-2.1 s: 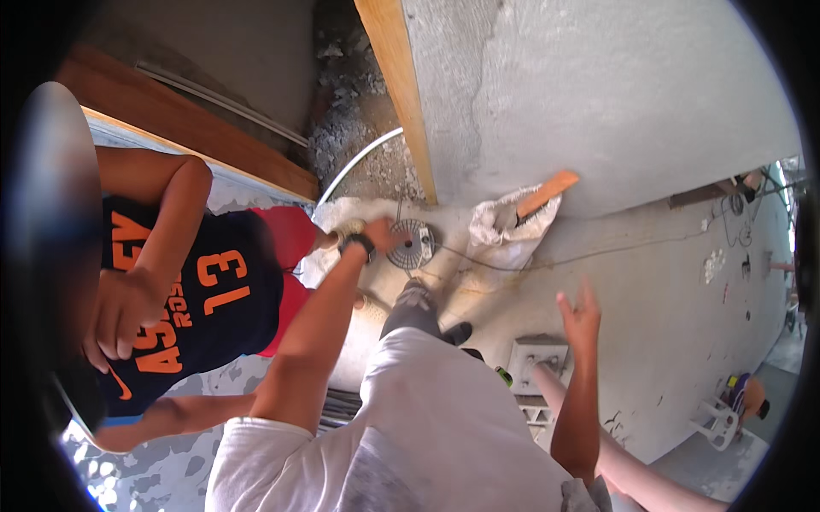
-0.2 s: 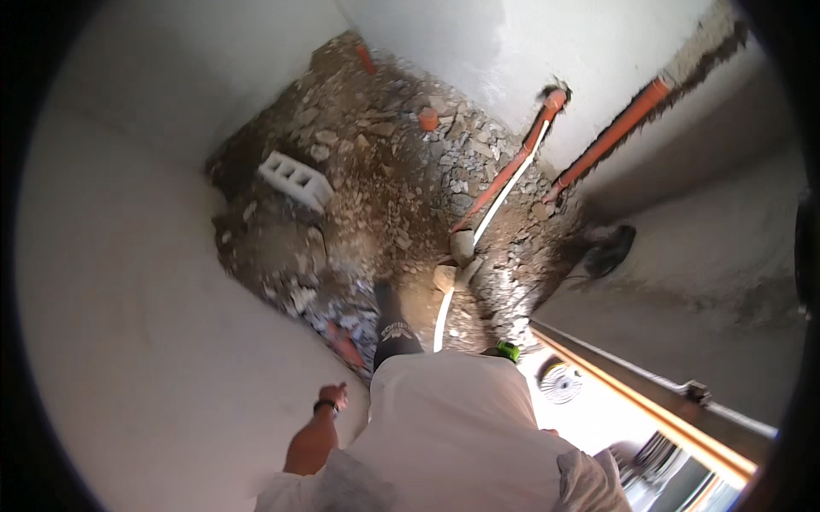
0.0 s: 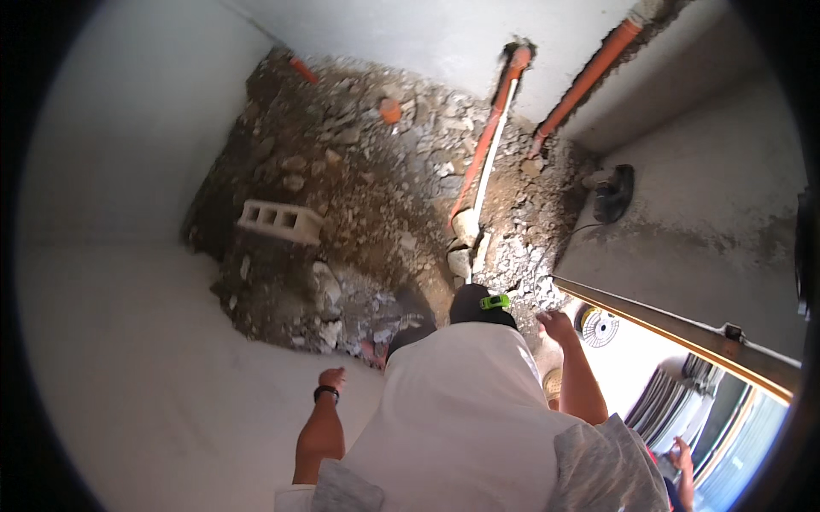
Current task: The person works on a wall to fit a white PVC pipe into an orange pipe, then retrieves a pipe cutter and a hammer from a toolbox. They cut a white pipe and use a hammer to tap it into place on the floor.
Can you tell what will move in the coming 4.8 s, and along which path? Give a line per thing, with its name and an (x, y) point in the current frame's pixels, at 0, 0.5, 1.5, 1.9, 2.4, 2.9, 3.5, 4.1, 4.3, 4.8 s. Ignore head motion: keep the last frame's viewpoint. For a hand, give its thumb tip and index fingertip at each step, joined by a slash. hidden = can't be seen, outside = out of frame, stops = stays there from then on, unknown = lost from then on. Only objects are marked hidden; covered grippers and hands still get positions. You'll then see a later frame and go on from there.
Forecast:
orange pipe with elbow fitting: (487, 138) (487, 138) (487, 138) (496, 108) (495, 104) (498, 109) (493, 105) (497, 111) stops
left hand: (344, 366)/(346, 373) (368, 194)/(363, 192) (497, 91)/(501, 85) (514, 83)/(517, 81) (514, 84)/(516, 81) (516, 85)/(519, 82) (511, 85)/(514, 80) (477, 117)/(477, 98) (471, 110)/(480, 90) (483, 114)/(493, 100)
right hand: (539, 316)/(544, 315) (529, 244)/(536, 250) (432, 341)/(432, 344) (501, 286)/(504, 290) (433, 315)/(430, 316) (414, 302)/(417, 303) (426, 303)/(424, 302) (398, 312)/(393, 310) (396, 318)/(393, 317) (392, 306)/(388, 306)

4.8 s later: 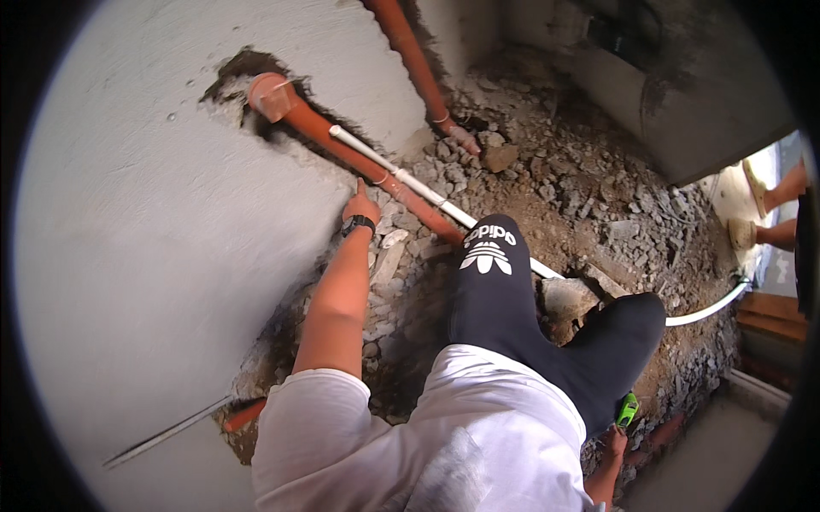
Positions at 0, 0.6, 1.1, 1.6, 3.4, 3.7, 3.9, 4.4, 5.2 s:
long white PVC pipe: (466, 220) (466, 220) (435, 221) (458, 222) (444, 218) stops
left hand: (375, 203)/(355, 180) (363, 152)/(359, 164) (370, 146)/(369, 157) (380, 149)/(377, 156) unknown
right hand: (616, 425)/(611, 428) (658, 422)/(652, 426) (654, 430)/(649, 433) (649, 430)/(644, 431) (633, 365)/(629, 369) (629, 349)/(625, 353) (626, 341)/(623, 346) (624, 340)/(620, 345) (620, 343)/(616, 348)

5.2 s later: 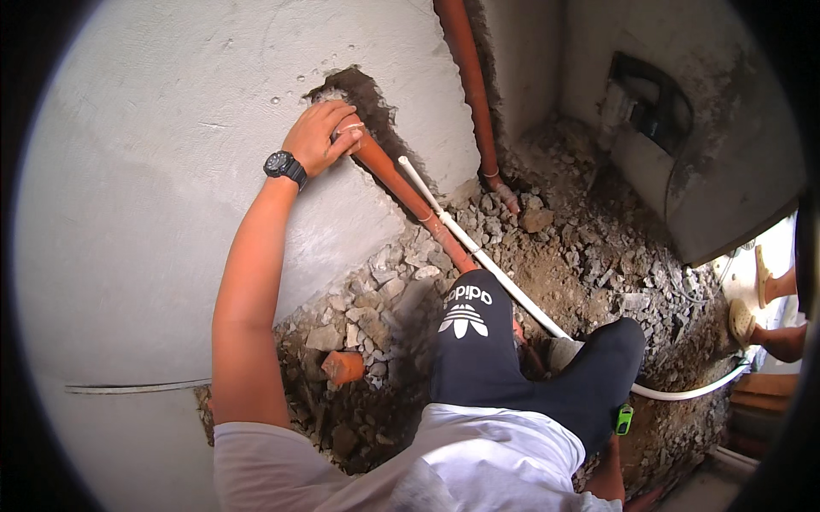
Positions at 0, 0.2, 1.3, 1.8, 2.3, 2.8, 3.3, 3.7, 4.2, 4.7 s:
long white PVC pipe: (509, 287) (509, 287) (509, 287) (509, 287) (470, 233) (493, 260) (491, 264) stops
left hand: (358, 132)/(350, 106) (361, 132)/(349, 101) (344, 145)/(348, 96) (330, 140)/(341, 104) (339, 137)/(351, 100) (343, 125)/(355, 98) (347, 123)/(359, 93) (343, 125)/(359, 91) (339, 134)/(353, 98) (280, 76)/(266, 33)
right hand: (610, 415)/(605, 419) (616, 405)/(611, 410) (620, 414)/(614, 420) (663, 270)/(659, 280) (411, 166)/(417, 163) (416, 160)/(417, 162) (418, 161)/(420, 160) (439, 201)/(435, 179) (534, 320)/(534, 308) (603, 328)/(604, 317)

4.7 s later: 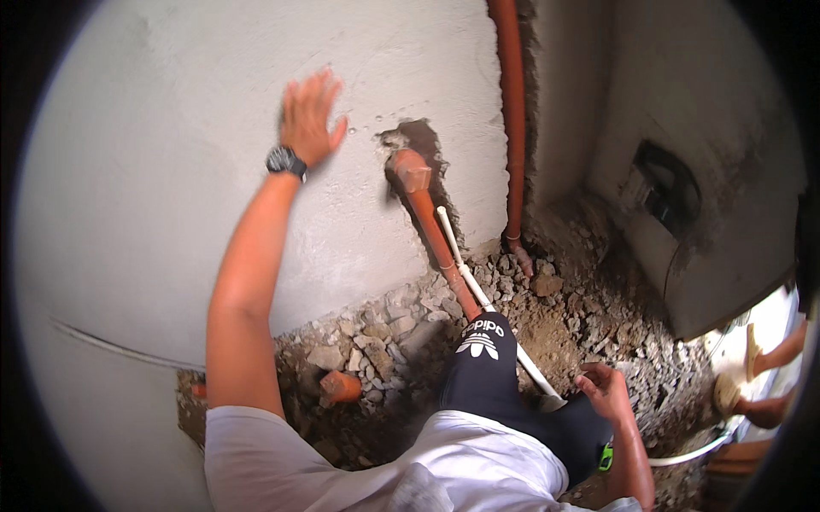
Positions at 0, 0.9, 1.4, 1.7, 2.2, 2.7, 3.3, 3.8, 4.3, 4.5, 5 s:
orange pipe with elbow fitting: (445, 261) (445, 261) (445, 261) (445, 261) (445, 261) (445, 261) (445, 261) (445, 261) (429, 259) (428, 255) (436, 246)
left hand: (342, 120)/(339, 83) (324, 73)/(285, 42) (318, 74)/(280, 45) (318, 73)/(280, 43) (314, 72)/(278, 42) (316, 75)/(283, 42) (318, 76)/(285, 43) (322, 74)/(285, 44) (318, 73)/(284, 46) (317, 81)/(283, 49) unknown
right hand: (576, 380)/(580, 371) (541, 335)/(538, 341) (534, 351)/(533, 359) (526, 360)/(524, 365) (525, 366)/(526, 369) (519, 368)/(522, 370) (520, 338)/(521, 340) (421, 184)/(424, 164) (396, 195)/(400, 169) (389, 202)/(397, 173) (422, 178)/(404, 167)

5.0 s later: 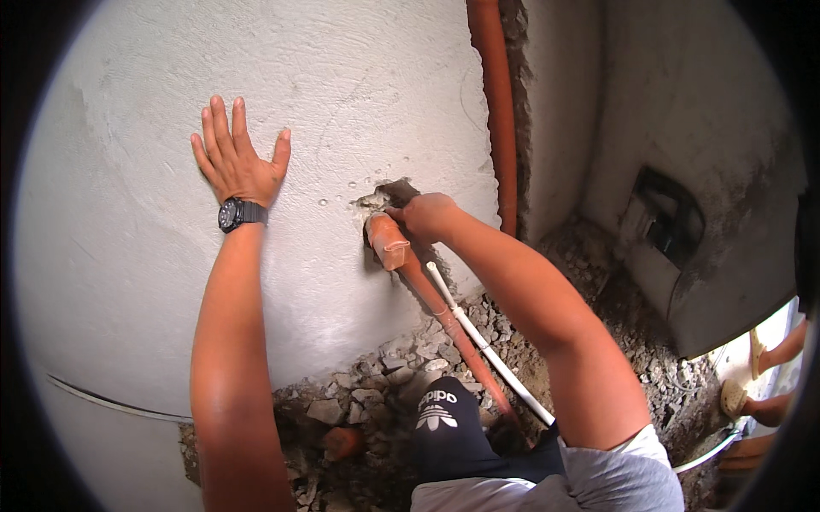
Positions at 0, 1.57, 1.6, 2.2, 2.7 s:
right hand: (416, 231)/(395, 218) (394, 238)/(395, 221) (392, 240)/(393, 221) (385, 240)/(392, 217) (458, 374)/(456, 363)

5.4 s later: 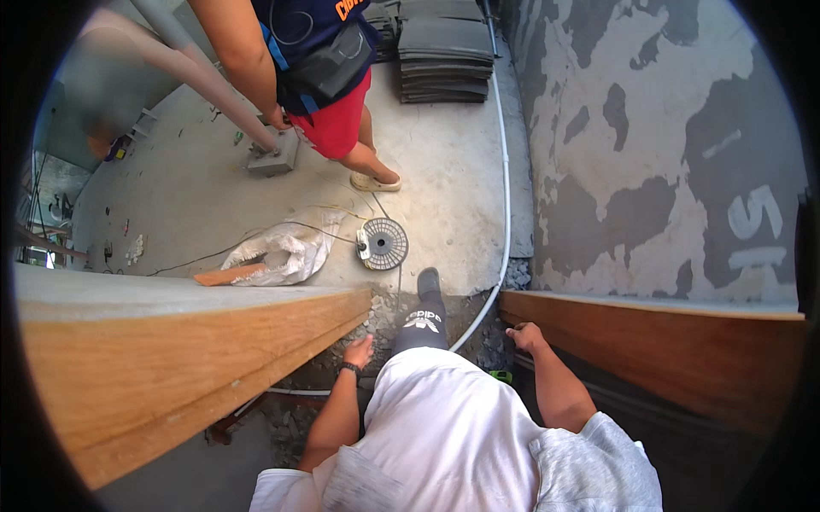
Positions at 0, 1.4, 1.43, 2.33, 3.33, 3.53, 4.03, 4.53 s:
left hand: (369, 327)/(373, 336) (403, 212)/(408, 231) (406, 207)/(412, 226) (460, 171)/(464, 178) (266, 64)/(263, 78) (314, 92)/(309, 109) (277, 76)/(282, 87) (255, 106)/(258, 109)
right hand: (508, 326)/(517, 325) (566, 132)/(564, 138) (565, 125)/(562, 131) (482, 38)/(486, 40) (327, 15)/(336, 17) (341, 11)/(348, 11) (334, 5)/(340, 7) (264, 5)/(267, 7)

